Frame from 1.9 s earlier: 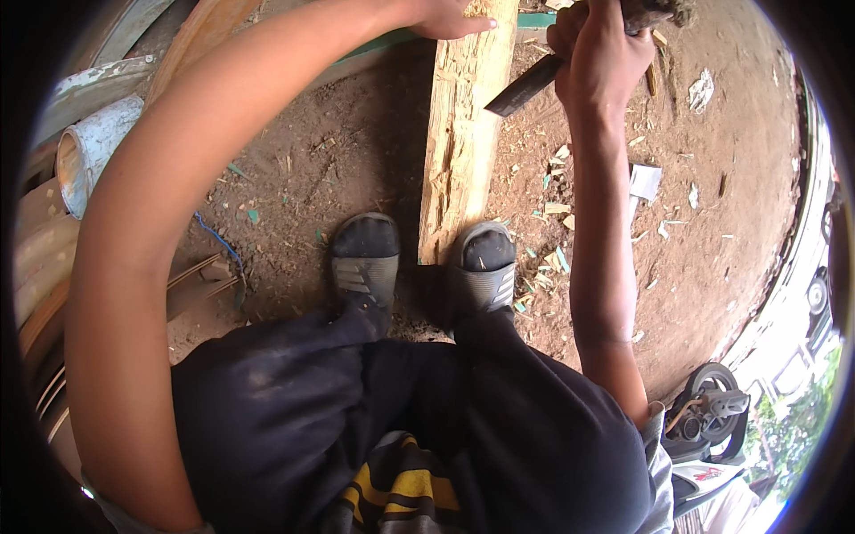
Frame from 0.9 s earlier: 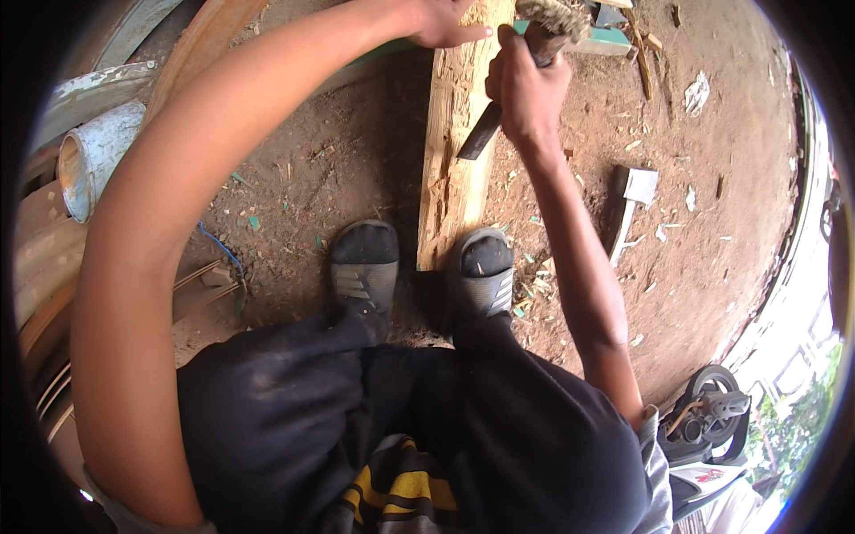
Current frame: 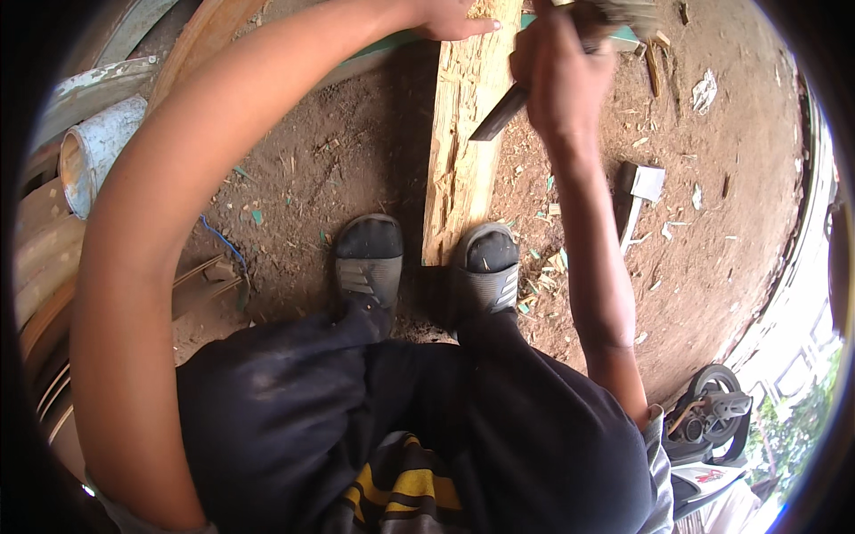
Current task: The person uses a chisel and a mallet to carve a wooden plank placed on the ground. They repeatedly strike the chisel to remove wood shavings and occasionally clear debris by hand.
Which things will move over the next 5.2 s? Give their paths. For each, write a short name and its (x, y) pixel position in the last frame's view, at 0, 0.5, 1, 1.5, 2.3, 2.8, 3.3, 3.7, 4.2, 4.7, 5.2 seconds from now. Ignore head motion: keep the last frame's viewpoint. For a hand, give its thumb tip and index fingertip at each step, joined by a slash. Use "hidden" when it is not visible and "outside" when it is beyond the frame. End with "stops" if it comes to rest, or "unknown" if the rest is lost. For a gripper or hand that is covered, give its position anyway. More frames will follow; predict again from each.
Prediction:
metal chisel with frayed wooden handle: (537, 80) (519, 89) (568, 78) (548, 11) (559, 9) (525, 21) (506, 31) (508, 33) (517, 28) (552, 38) (500, 59)
right hand: (528, 4)/(526, 20) (495, 63)/(494, 35) (700, 42)/(603, 25) outside outside outside outside outside outside outside/(561, 1) outside

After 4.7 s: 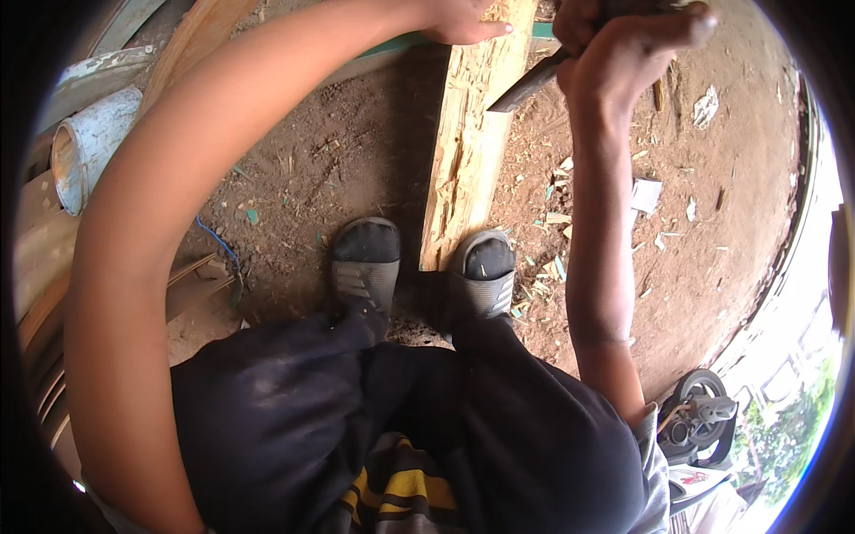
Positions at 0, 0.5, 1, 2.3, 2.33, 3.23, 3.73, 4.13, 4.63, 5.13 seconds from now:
metal chisel with frayed wooden handle: (569, 55) (515, 72) (526, 45) (539, 28) (520, 48) (539, 10) (530, 13) (498, 32) (508, 23) (512, 70)
right hand: (677, 8)/(581, 17) outside/(554, 3) outside outside outside outside outside outside outside outside/(508, 26)

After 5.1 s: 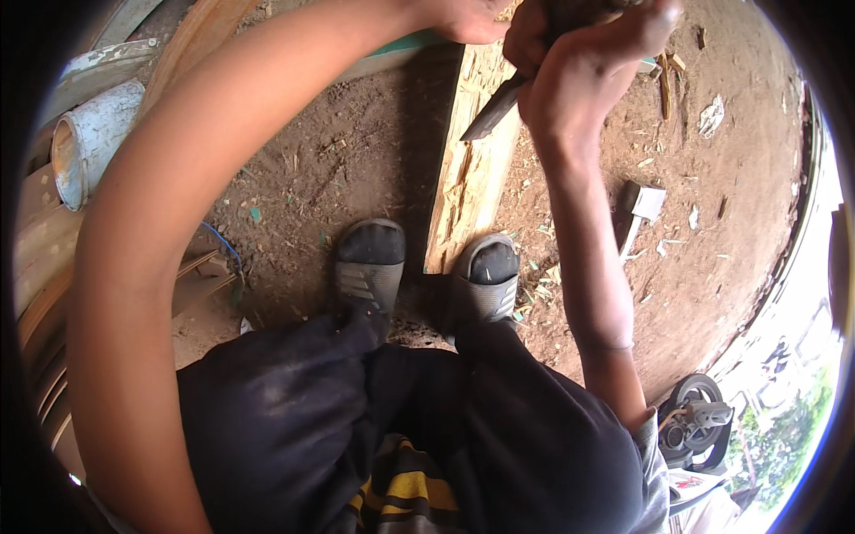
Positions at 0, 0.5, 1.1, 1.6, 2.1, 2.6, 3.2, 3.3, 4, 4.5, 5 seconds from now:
metal chisel with frayed wooden handle: (528, 77) (540, 96) (551, 182) (559, 181) (556, 182) (557, 182) (570, 173) (563, 169) (574, 175) (593, 179) (551, 158)
right hand: outside/(525, 32) (625, 47)/(554, 42) (613, 150)/(593, 154) (623, 163)/(600, 188) (618, 172)/(597, 194) (623, 165)/(606, 186) (633, 141)/(606, 182) (623, 137)/(596, 176) (642, 144)/(612, 185) (661, 154)/(623, 192) (588, 122)/(577, 150)

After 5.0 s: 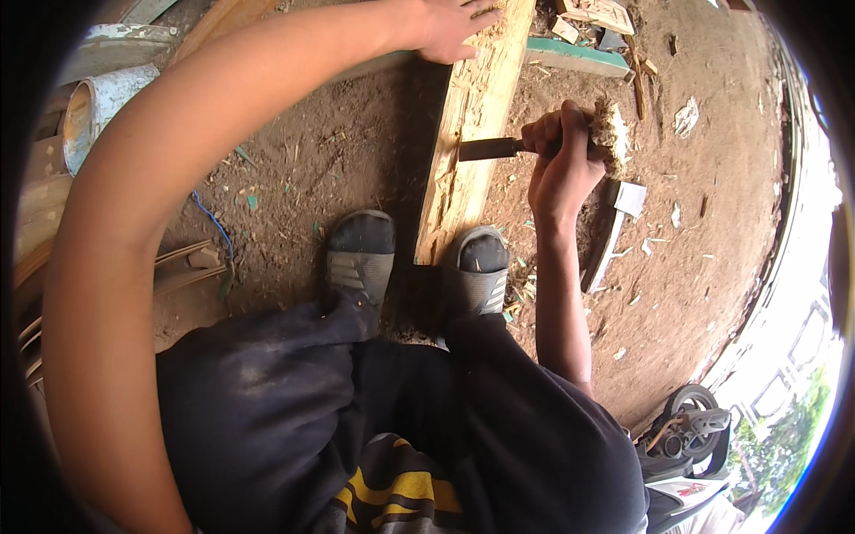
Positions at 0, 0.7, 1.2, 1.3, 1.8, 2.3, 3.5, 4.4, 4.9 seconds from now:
metal chisel with frayed wooden handle: (534, 143) (632, 189) (574, 161) (595, 162) (563, 149) (509, 163) (495, 162) (501, 161) (545, 136)
right hand: (565, 109)/(557, 134) (738, 298)/(730, 161) (674, 160)/(602, 130) (695, 168)/(627, 134) (645, 121)/(583, 130) (592, 97)/(524, 117) (537, 87)/(486, 110) (556, 93)/(489, 112) (617, 94)/(543, 109)

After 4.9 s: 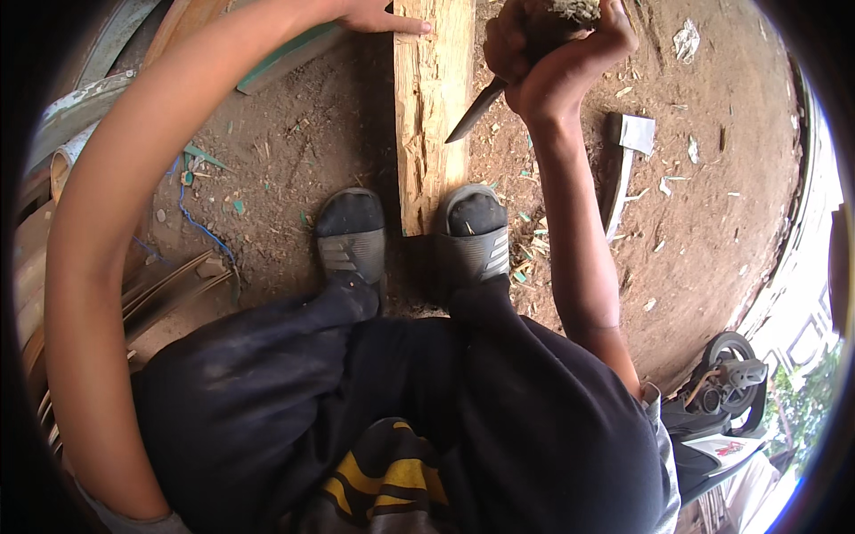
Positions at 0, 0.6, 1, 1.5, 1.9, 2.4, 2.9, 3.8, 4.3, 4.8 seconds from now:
metal chisel with frayed wooden handle: (509, 73) (459, 98) (516, 62) (487, 22) (462, 24) (478, 11) (476, 42) (458, 22) (461, 33) (398, 104)
right hand: (583, 10)/(500, 44) (479, 9)/(422, 45) (576, 3)/outside outside outside outside outside outside outside (329, 162)/(356, 123)

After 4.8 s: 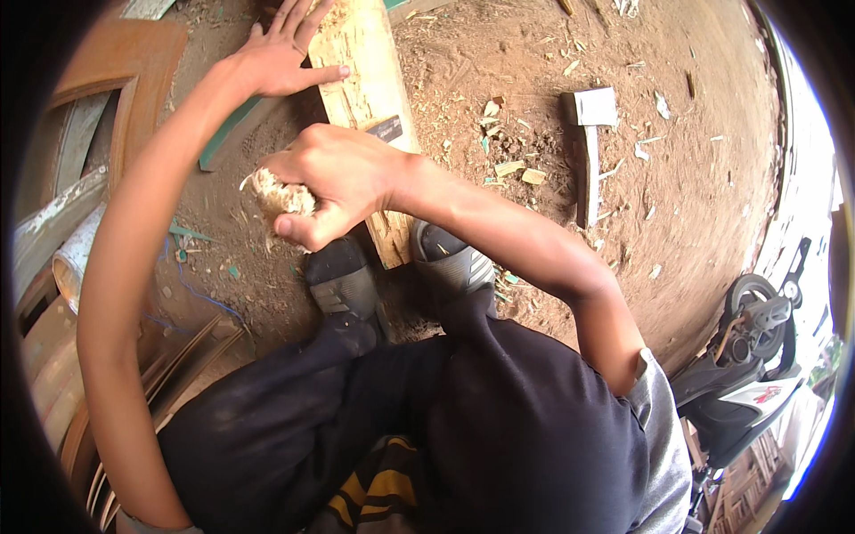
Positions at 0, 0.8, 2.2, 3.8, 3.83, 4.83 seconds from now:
metal chisel with frayed wooden handle: (337, 158) (330, 156) (340, 149) (365, 125) (363, 128) (416, 60)
right hand: (289, 231)/(306, 185) (273, 241)/(291, 195) (289, 226)/(303, 188) (280, 197)/(308, 170) (280, 196)/(306, 170) outside

